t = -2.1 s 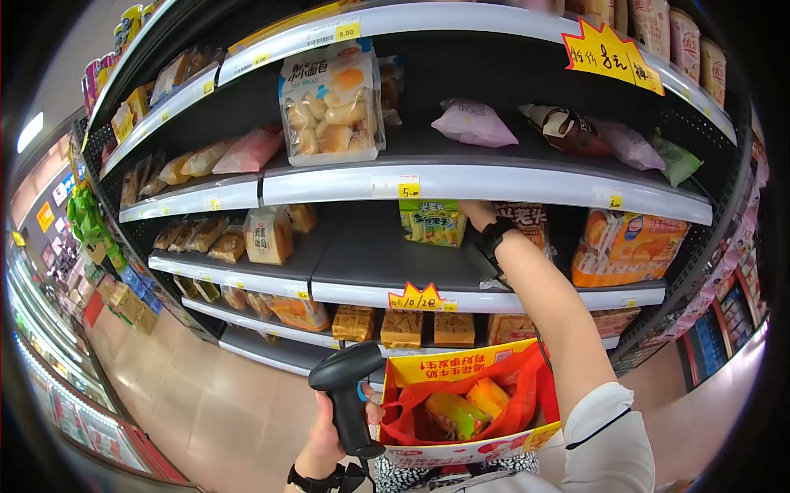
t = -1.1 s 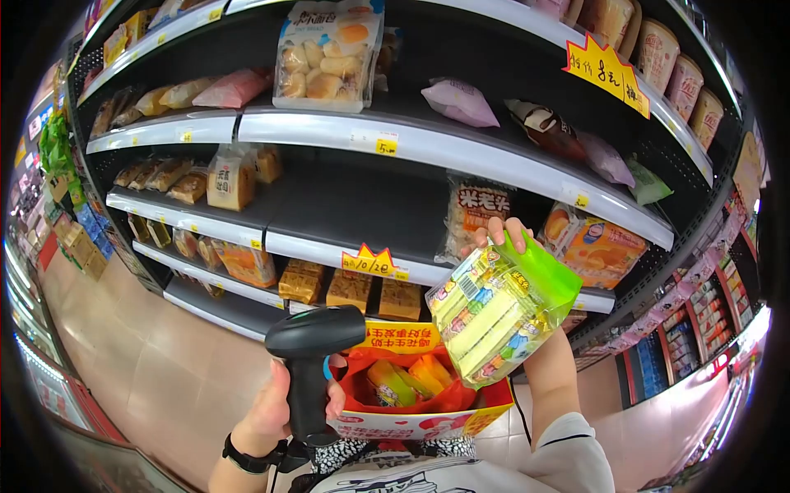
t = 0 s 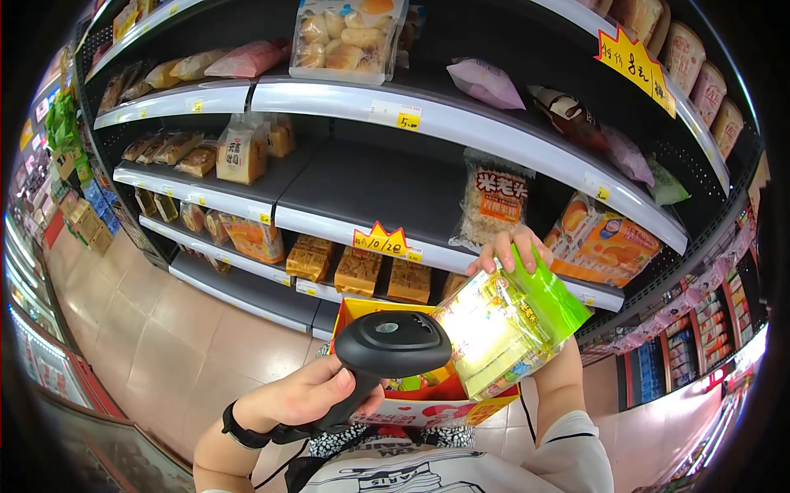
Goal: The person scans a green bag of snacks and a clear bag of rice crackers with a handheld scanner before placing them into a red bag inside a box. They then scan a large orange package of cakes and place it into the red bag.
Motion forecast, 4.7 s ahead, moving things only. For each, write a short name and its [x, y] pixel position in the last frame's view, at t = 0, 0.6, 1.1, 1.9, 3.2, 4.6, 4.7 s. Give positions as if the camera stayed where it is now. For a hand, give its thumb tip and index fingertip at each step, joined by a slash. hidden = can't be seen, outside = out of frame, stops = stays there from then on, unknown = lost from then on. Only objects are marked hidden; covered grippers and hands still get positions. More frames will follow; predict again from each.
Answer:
black handheld barcode scanner: [377, 357] [288, 316] [327, 322] [312, 310] [307, 304] [276, 315] [270, 316]
green snack bag: [506, 320] [453, 298] [406, 332] [385, 377] [413, 361] stops
red plastic bag: [426, 389] [426, 389] [426, 389] [439, 343] [415, 354] [429, 358] [429, 358]
left hand: [355, 371]/[385, 383] [266, 327]/[310, 314] [291, 331]/[353, 324] [265, 314]/[336, 324] [266, 303]/[326, 313] [241, 309]/[294, 320] [234, 312]/[288, 321]
right hand: [545, 250]/[533, 274] [512, 231]/[500, 244] [447, 292]/[436, 296] [407, 367]/[408, 370] [460, 376]/[441, 364] [517, 211]/[535, 201] [516, 208]/[536, 199]

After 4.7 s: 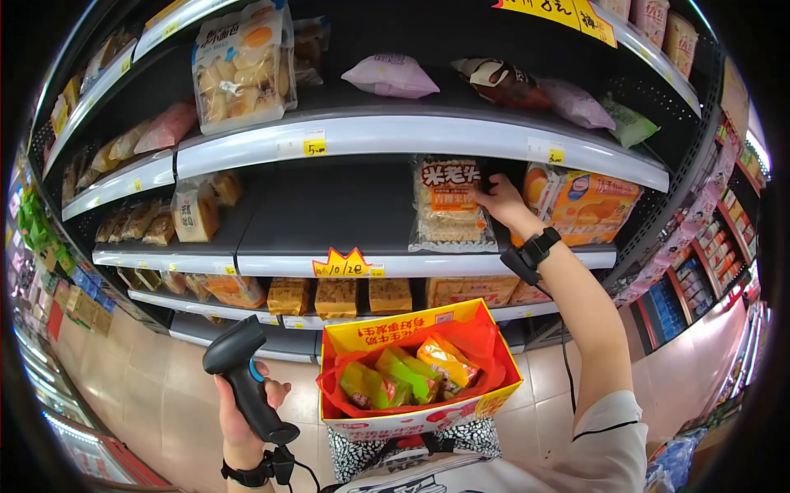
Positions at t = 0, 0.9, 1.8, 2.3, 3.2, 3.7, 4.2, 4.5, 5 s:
black handheld barcode scanner: [242, 370] [256, 417] outside outside outside outside stops
red plastic bag: [415, 366] [415, 366] [415, 366] [415, 366] [415, 366] [415, 366] [415, 366] [415, 366] [431, 368]
left hand: [210, 374]/[259, 371] [236, 422]/[278, 413] outside outside outside outside outside [281, 486]/[269, 469] [369, 375]/[371, 372]
right hand: [470, 193]/[491, 177] [461, 315]/[458, 303] outside outside outside/[335, 492] outside outside/[359, 486] [445, 382]/[452, 353] [484, 343]/[474, 334]

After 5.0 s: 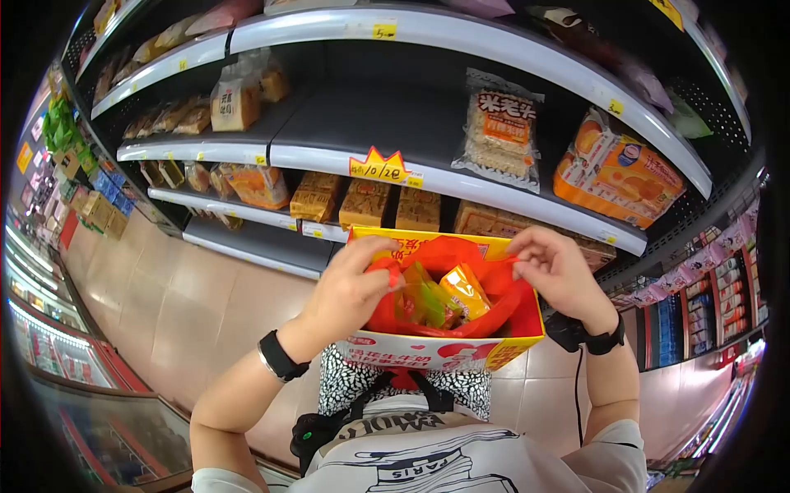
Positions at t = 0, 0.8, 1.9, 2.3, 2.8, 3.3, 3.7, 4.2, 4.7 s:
red plastic bag: [451, 293] [427, 311] [405, 305] [416, 317] [430, 306] [422, 333] [416, 341] [413, 333] [413, 333]
left hand: [390, 275]/[394, 271] [425, 285]/[439, 289] [412, 285]/[409, 288] [428, 312]/[424, 317] [379, 264]/[378, 264] [367, 315]/[363, 317] [356, 322]/[350, 323] [278, 309]/[282, 302] [308, 475]/[302, 462]
right hand: [519, 269]/[511, 255] [446, 287]/[432, 274] [427, 313]/[426, 288] [453, 344]/[450, 337] [514, 354]/[528, 334] [507, 385]/[506, 364] [479, 409]/[483, 389] [496, 378]/[475, 337] [519, 315]/[508, 280]

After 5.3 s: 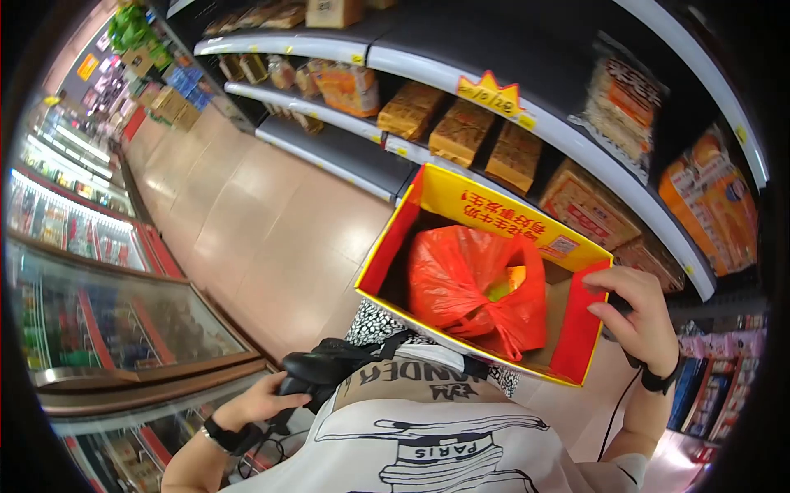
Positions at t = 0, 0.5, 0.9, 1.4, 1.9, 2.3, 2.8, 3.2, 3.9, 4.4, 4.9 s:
black handheld barcode scanner: [309, 375] [253, 208] [505, 210] [498, 264] [470, 191] [417, 152] [457, 170] [451, 158] [516, 191] [512, 189] [451, 162]
yellow snack bag: [509, 282] [509, 282] [509, 282] [509, 282] [509, 282] [514, 282] [519, 283] [532, 302] [545, 286] [547, 273] [633, 290]
red plastic bag: [475, 287] [475, 287] [481, 289] [490, 300] [513, 304] [487, 287] [491, 291] [505, 292] [543, 294] [543, 290] [530, 276]
yellow and red cardboard box: [485, 275] [522, 280] stops
left hand: [307, 397]/[310, 385] [200, 286]/[289, 226] [512, 251]/[513, 231] [498, 293]/[501, 280] [462, 249]/[467, 222] [414, 204]/[420, 182] [451, 219]/[462, 198] [460, 206]/[465, 183] [521, 254]/[524, 224] [518, 252]/[522, 223] [455, 214]/[463, 181]
right hand: [594, 310]/[595, 280] [575, 301]/[575, 283] [504, 321]/[508, 301] [578, 334]/[587, 325] [636, 339]/[641, 329] [526, 300]/[531, 298] [537, 311]/[538, 305] [553, 335]/[556, 334] [562, 293]/[566, 303] [569, 296]/[572, 295] [702, 268]/[699, 259]

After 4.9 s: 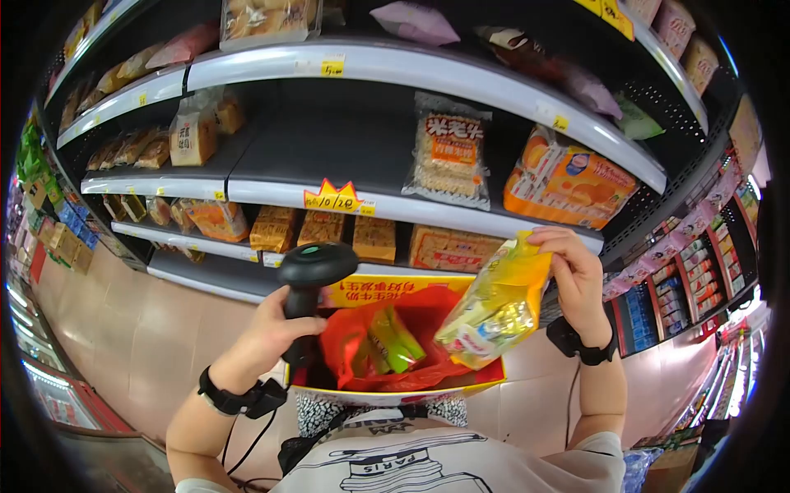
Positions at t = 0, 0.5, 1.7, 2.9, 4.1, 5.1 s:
black handheld barcode scanner: [309, 286] [289, 279] [386, 305] [369, 311] [273, 338] [266, 327]
yellow snack bag: [496, 303] [569, 237] [549, 250] [542, 255] [298, 149] [251, 124]
red plastic bag: [397, 339] [415, 337] stops
left hand: [326, 320]/[325, 291] [285, 295]/[314, 286] [373, 308]/[396, 339] [352, 324]/[386, 337] [269, 348]/[295, 343] [262, 340]/[285, 338]
right hand: [546, 258]/[539, 254] [607, 193]/[596, 181] [585, 208]/[567, 187] [588, 218]/[554, 186] [338, 100]/[341, 103] [261, 92]/[273, 80]

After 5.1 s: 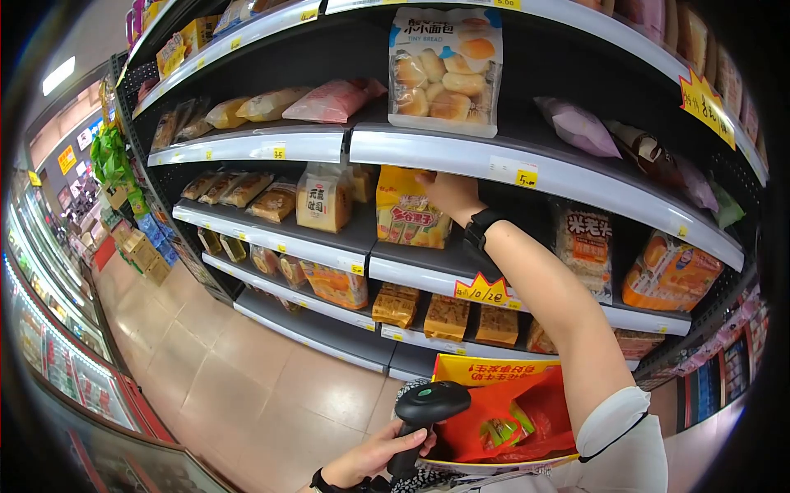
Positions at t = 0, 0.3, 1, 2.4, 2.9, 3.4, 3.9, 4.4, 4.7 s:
black handheld barcode scanner: [423, 417] [426, 414] [417, 403] [480, 395] [523, 402] [566, 408] [579, 400] [575, 397] [517, 404]
green snack bag: [510, 426] [510, 426] [510, 426] [630, 335] [669, 326] [688, 326] [667, 337] [665, 342] [645, 343]
left hand: [424, 430]/[438, 426] [426, 430]/[442, 421] [420, 419]/[432, 404] [468, 402]/[489, 386] [513, 416]/[528, 394] [559, 415]/[573, 410] [575, 399]/[579, 415] [570, 396]/[577, 412] [506, 408]/[531, 410]
right hand: [419, 173]/[429, 161] [415, 194]/[435, 169] [552, 386]/[553, 380] [675, 309]/[666, 306] [703, 285]/[693, 277] [712, 285]/[702, 283] [701, 300]/[687, 297] [697, 298]/[680, 296] [674, 289]/[658, 295]

